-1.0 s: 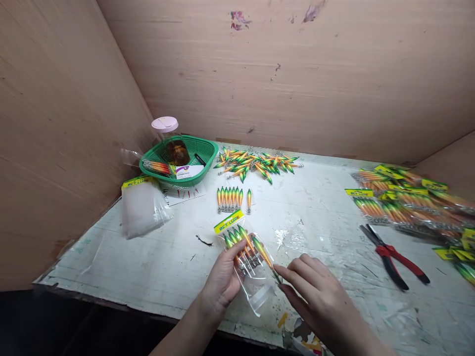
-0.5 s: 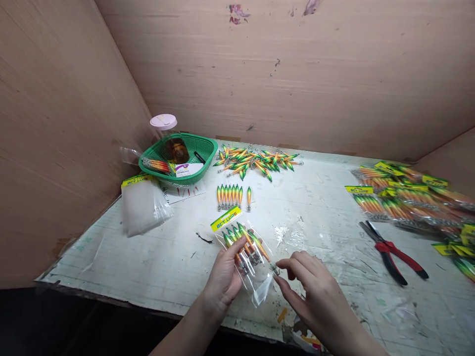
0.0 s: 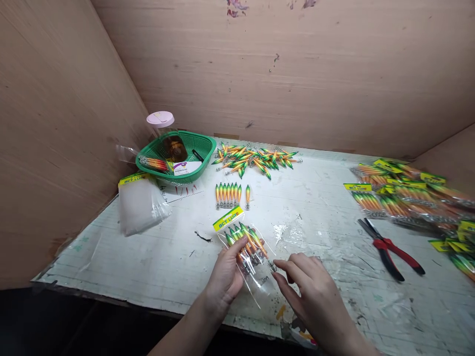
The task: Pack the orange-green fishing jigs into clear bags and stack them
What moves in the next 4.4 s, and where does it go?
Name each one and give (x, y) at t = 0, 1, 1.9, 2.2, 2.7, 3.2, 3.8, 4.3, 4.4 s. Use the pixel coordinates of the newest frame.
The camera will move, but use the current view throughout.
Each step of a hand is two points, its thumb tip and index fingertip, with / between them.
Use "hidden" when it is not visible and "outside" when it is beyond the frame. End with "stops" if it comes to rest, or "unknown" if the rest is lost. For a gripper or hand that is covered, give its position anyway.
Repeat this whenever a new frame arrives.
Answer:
clear bag with yellow header: (243, 247) (245, 250) (257, 243) (257, 240) (256, 239) (255, 238) (255, 239) (259, 245) (258, 248)
left hand: (247, 237)/(250, 234) (248, 237)/(254, 235) (251, 243)/(234, 221) (260, 264)/(269, 242) (254, 268)/(240, 250) (251, 269)/(237, 248) (245, 278)/(260, 283) (241, 277)/(248, 287) (240, 279)/(248, 290)
right hand: (279, 267)/(273, 267) (275, 273)/(286, 281) (277, 261)/(276, 274) (270, 258)/(269, 265) (251, 280)/(250, 285) (250, 280)/(252, 288) (295, 270)/(282, 266) (284, 289)/(271, 292) (284, 286)/(273, 292)

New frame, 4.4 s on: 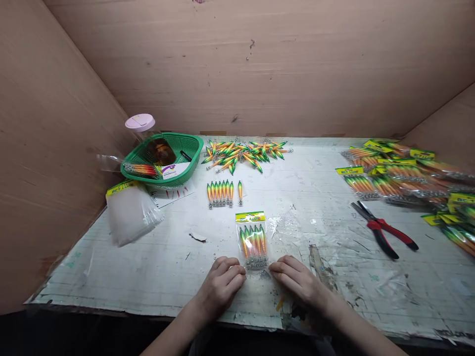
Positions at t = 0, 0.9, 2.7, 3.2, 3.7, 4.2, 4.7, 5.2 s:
clear bag with yellow header: (252, 243) (248, 238) (365, 179) (359, 180) stops
clear bag with yellow header: hidden hidden hidden hidden (232, 225) (196, 225) (213, 229) (212, 234)
orange-green fishing jig: (240, 193) (240, 193) (240, 193) (240, 193) (240, 193) (241, 190) (247, 247) (245, 248)
left hand: (237, 277)/(246, 286) (239, 243)/(236, 250) unknown
right hand: (280, 279)/(270, 286) (288, 246)/(285, 250) (359, 183)/(365, 178) (315, 202)/(317, 193) (254, 242)/(252, 250) (237, 200)/(238, 198) (271, 271)/(258, 270) (276, 271)/(258, 273)

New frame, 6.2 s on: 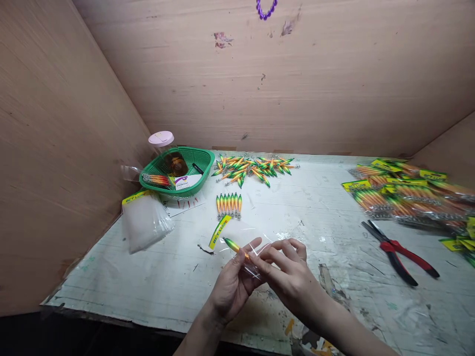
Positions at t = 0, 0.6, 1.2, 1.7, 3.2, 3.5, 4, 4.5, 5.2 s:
clear bag with yellow header: (235, 250) (212, 252) (225, 255) (228, 255) (219, 261) (214, 260) (223, 257) (224, 259) (213, 262)
orange-green fishing jig: (237, 251) (209, 254) (223, 254) (225, 256) (214, 261) (209, 260) (219, 257) (218, 260) (206, 265)
orange-green fishing jig: (240, 205) (240, 204) (251, 269) (230, 250) (221, 256) (216, 255) (225, 253) (224, 256) (212, 259)
orange-green fishing jig: (236, 205) (236, 205) (236, 205) (236, 205) (229, 251) (225, 251) (234, 249) (232, 251) (222, 254)
orange-green fishing jig: (232, 205) (232, 205) (232, 205) (232, 205) (232, 205) (236, 204) (252, 263) (230, 248) (223, 250)
left hand: (244, 246)/(260, 240) (210, 247)/(217, 232) (218, 238)/(233, 232) (223, 245)/(241, 239) (222, 248)/(228, 239) (218, 248)/(223, 240) (229, 246)/(233, 238) (227, 247)/(231, 240) (219, 251)/(220, 243)
right hand: (263, 266)/(248, 255) (232, 213)/(234, 207) (273, 294)/(263, 298) (261, 269)/(248, 270) (237, 214)/(240, 213) (233, 217)/(235, 214) (273, 288)/(266, 292) (252, 269)/(235, 257) (233, 218)/(236, 215)

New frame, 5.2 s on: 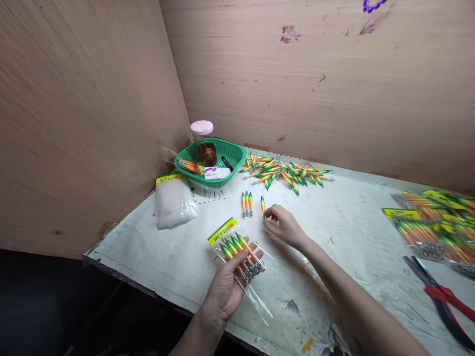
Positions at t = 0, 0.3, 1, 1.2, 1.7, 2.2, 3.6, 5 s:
clear bag with yellow header: (237, 257) (245, 256) (252, 257) (253, 258) (256, 259) (251, 258) (263, 262) (273, 263)
orange-green fishing jig: (229, 258) (238, 256) (245, 260) (245, 259) (249, 261) (244, 262) (254, 265) (262, 265)
orange-green fishing jig: (235, 254) (244, 253) (250, 255) (251, 255) (254, 257) (249, 257) (260, 260) (268, 262)
orange-green fishing jig: (241, 251) (249, 250) (256, 253) (257, 253) (260, 254) (254, 254) (267, 258) (276, 261)
orange-green fishing jig: (247, 248) (255, 247) (262, 249) (264, 249) (268, 251) (259, 249) (273, 255) (283, 259)
orange-green fishing jig: (263, 207) (310, 291) (295, 236) (295, 236) (295, 236) (293, 235) (287, 260) (292, 261)
left hand: (246, 248)/(245, 240) (254, 249)/(253, 241) (262, 251)/(263, 244) (267, 253)/(266, 246) (267, 254)/(268, 245) (248, 247)/(256, 238) (270, 253)/(275, 243) (281, 260)/(292, 259)
right hand: (260, 219)/(263, 216) (346, 332)/(340, 318) (296, 278)/(288, 270) (294, 273)/(284, 262) (297, 278)/(286, 262) (297, 251)/(291, 249) (310, 290)/(311, 291) (319, 293)/(319, 297)

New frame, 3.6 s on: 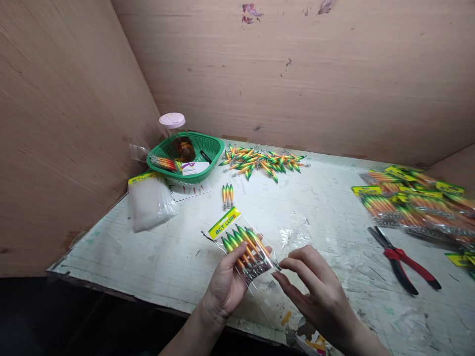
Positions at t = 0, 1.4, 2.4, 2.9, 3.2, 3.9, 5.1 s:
clear bag with yellow header: (241, 250) (249, 250) (250, 248) (255, 249) (255, 247) (256, 245) (253, 236)
orange-green fishing jig: (232, 254) (239, 253) (240, 253) (244, 251) (244, 249) (247, 247) hidden
orange-green fishing jig: (238, 249) (245, 250) (246, 248) (250, 249) (250, 247) (252, 245) hidden
orange-green fishing jig: (244, 246) (251, 248) (252, 246) (256, 247) (256, 245) (257, 244) hidden
orange-green fishing jig: (249, 242) (257, 245) (258, 243) (262, 244) (261, 244) (263, 242) hidden
orange-green fishing jig: (259, 245) (265, 245) (265, 244) (270, 245) (270, 244) (268, 243) (263, 234)
left hand: (246, 241)/(252, 231) (256, 246)/(267, 244) (258, 244)/(267, 243) (264, 249)/(267, 246) (272, 251)/(273, 248) (270, 251)/(263, 241) (256, 260)/(267, 241)
right hand: (281, 269)/(281, 271) (290, 271)/(288, 275) (293, 270)/(289, 272) (292, 273)/(287, 274) (290, 275)/(286, 285) (281, 271)/(276, 282) (269, 256)/(265, 260)

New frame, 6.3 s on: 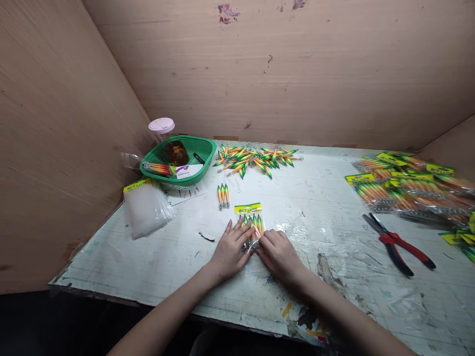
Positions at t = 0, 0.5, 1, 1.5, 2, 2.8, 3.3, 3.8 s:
clear bag with yellow header: (251, 228) (250, 230) (250, 229) (249, 232) (252, 231) (252, 230) (252, 228) (277, 231)
orange-green fishing jig: hidden (242, 232) (242, 230) (240, 233) (243, 232) (243, 230) (243, 227) (260, 229)
orange-green fishing jig: hidden (247, 231) (246, 229) (244, 232) (248, 231) (247, 229) (248, 228) (267, 231)
orange-green fishing jig: hidden (251, 230) (251, 229) (249, 232) (252, 231) (252, 229) (252, 227) (274, 233)
orange-green fishing jig: hidden (255, 229) (255, 228) (254, 231) (257, 231) (256, 228) (257, 227) (281, 236)
orange-green fishing jig: (260, 226) (260, 229) (259, 228) (258, 230) (262, 231) (261, 229) (261, 227) (288, 238)
left hand: (248, 248)/(256, 228) (244, 256)/(237, 233) (244, 255)/(233, 237) (227, 258)/(240, 242) (239, 261)/(245, 269) (241, 242)/(244, 250) (254, 236)/(243, 239) (270, 239)/(260, 229)
right hand: (256, 245)/(260, 247) (256, 261)/(254, 267) (243, 266)/(248, 271) (308, 240)/(298, 229) (274, 267)/(268, 275) (270, 237)/(268, 247) (273, 232)/(272, 239) (278, 243)/(275, 246)

